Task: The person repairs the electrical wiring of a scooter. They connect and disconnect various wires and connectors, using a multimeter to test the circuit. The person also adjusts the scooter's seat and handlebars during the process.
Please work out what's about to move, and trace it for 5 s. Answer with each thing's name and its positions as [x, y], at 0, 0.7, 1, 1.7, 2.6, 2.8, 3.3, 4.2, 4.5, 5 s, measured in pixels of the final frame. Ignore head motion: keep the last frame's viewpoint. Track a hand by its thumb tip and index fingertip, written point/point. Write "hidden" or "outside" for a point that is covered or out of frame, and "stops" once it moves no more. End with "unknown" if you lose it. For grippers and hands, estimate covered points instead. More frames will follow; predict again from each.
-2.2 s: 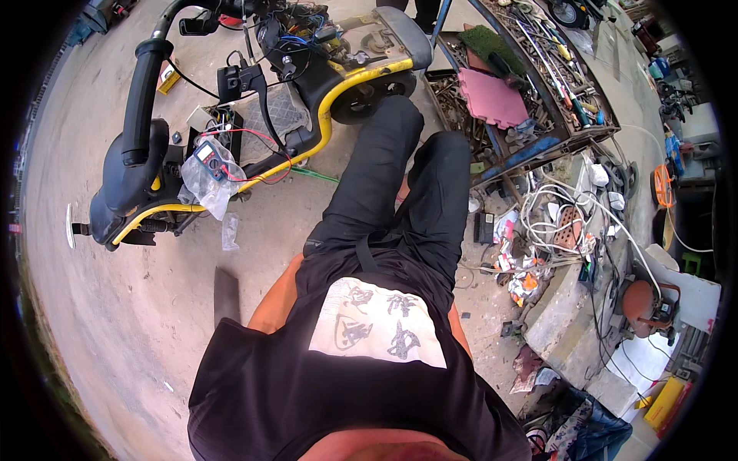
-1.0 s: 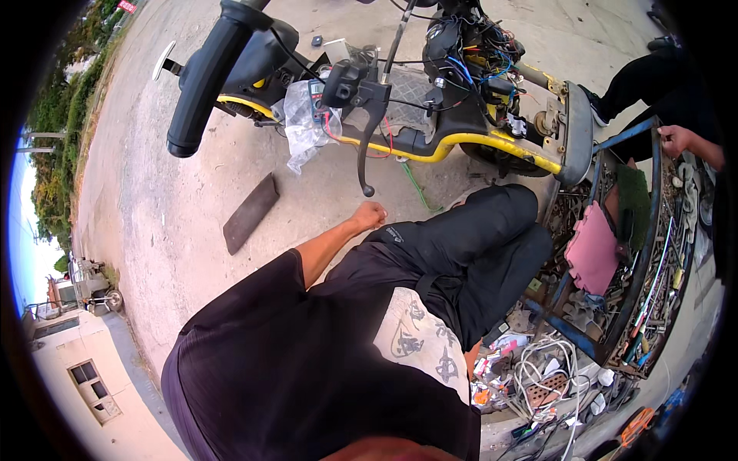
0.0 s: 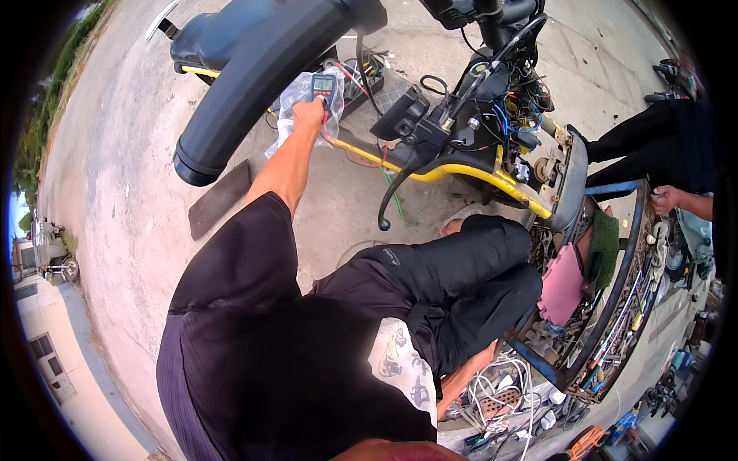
left hand: [322, 98]/[313, 109] [313, 106]/[306, 108] [318, 107]/[312, 105] [319, 129]/[315, 123] [438, 248]/[439, 244] [453, 228]/[460, 225] [495, 156]/[516, 137] [500, 129]/[506, 120] [499, 128]/[510, 117] [495, 133]/[505, 121]

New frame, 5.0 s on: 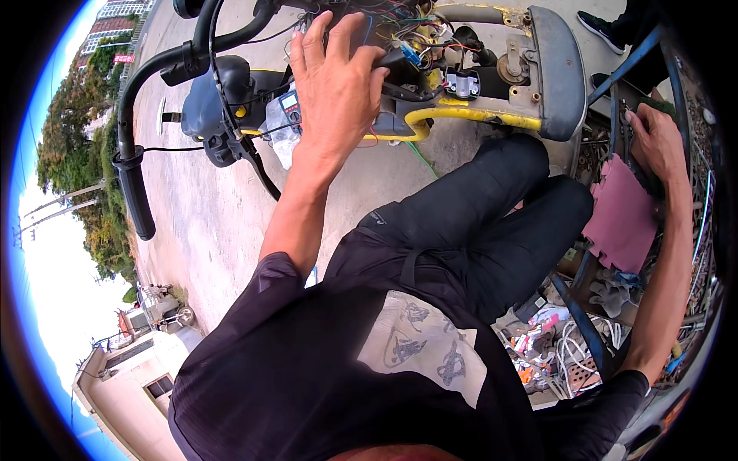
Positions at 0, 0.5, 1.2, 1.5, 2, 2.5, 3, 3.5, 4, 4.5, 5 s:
white multi-pin wire connector: [444, 34] [444, 34] [444, 34] [444, 34] [444, 34] [444, 34] [444, 34] [444, 34] [444, 34] [441, 27] [438, 19]
left hand: [379, 71]/[379, 52] [388, 80]/[381, 56] [407, 80]/[396, 50] [427, 135]/[420, 100] [428, 120]/[395, 80] [429, 119]/[402, 79] [430, 129]/[411, 84] [424, 134]/[423, 108] [406, 56]/[411, 39] [433, 26]/[431, 16] [433, 32]/[428, 18]
right hand: [630, 112]/[645, 124] [634, 119]/[647, 130] [638, 123]/[652, 137] [641, 124]/[653, 137] [641, 122]/[654, 136] [640, 121]/[654, 135] [639, 122]/[654, 135] [638, 124]/[650, 134] [632, 116]/[643, 127] [629, 113]/[639, 120] [629, 111]/[639, 117]

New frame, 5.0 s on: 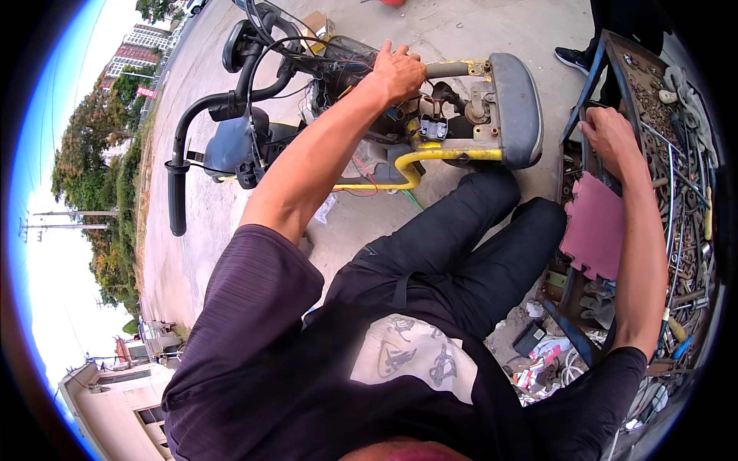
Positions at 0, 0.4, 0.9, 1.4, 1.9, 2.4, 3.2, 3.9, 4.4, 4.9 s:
white multi-pin wire connector: [414, 80] [413, 74] [384, 88] [376, 91] [367, 86] [394, 103] [418, 101] [418, 101] [407, 114] [414, 95]
left hand: [414, 90]/[410, 78] [402, 79]/[407, 67] [375, 97]/[382, 78] [370, 101]/[374, 82] [365, 91]/[365, 79] [380, 111]/[388, 90] [388, 114]/[384, 93] [397, 106]/[385, 83] [394, 118]/[388, 97] [397, 118]/[394, 95]
right hand: [585, 125]/[596, 127] [584, 125]/[596, 128] [585, 125]/[598, 132] [588, 129]/[600, 134] [590, 130]/[603, 135] stops

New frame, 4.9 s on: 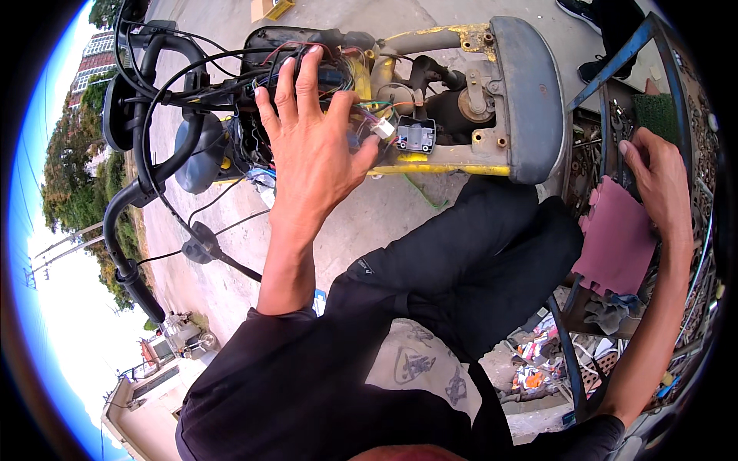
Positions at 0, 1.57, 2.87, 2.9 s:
left hand: [362, 134]/[351, 102] [326, 135]/[325, 116] [315, 456]/outside [311, 456]/outside

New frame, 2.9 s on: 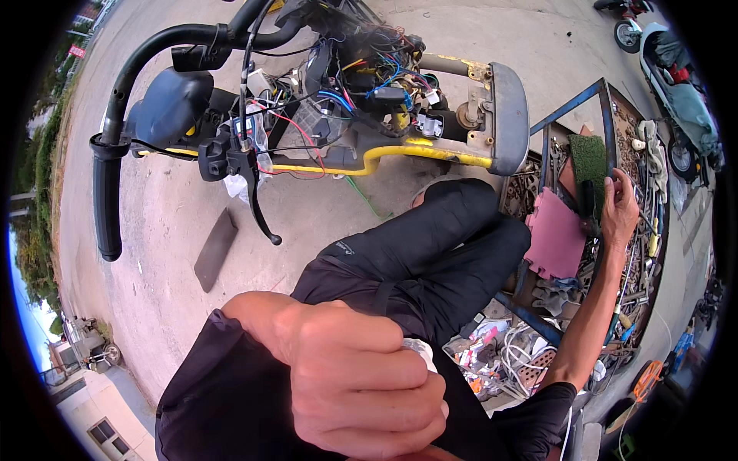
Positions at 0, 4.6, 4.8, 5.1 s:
left hand: [426, 403]/[436, 409] [426, 245]/[435, 244] [427, 245]/[437, 245] [429, 251]/[435, 248]

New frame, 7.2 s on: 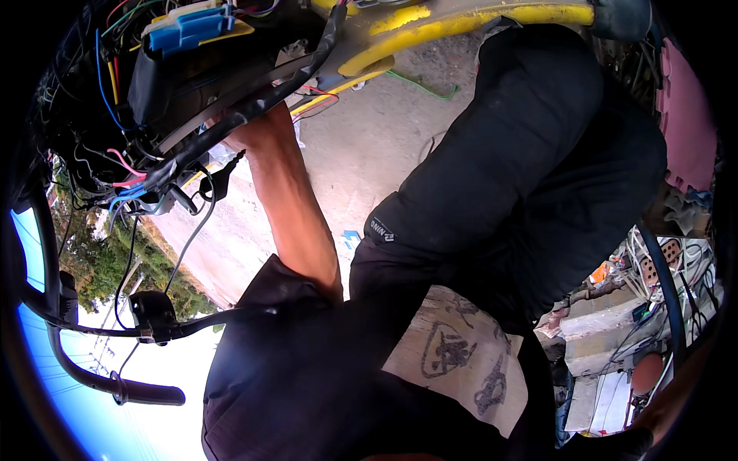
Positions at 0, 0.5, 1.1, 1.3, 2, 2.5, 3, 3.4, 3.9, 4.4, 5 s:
left hand: [196, 84]/[210, 56] [268, 55]/[258, 45] [269, 11]/[266, 2] outside outside outside [249, 12]/outside [243, 13]/outside [235, 30]/[247, 16] [256, 42]/[259, 34] [249, 57]/[256, 48]

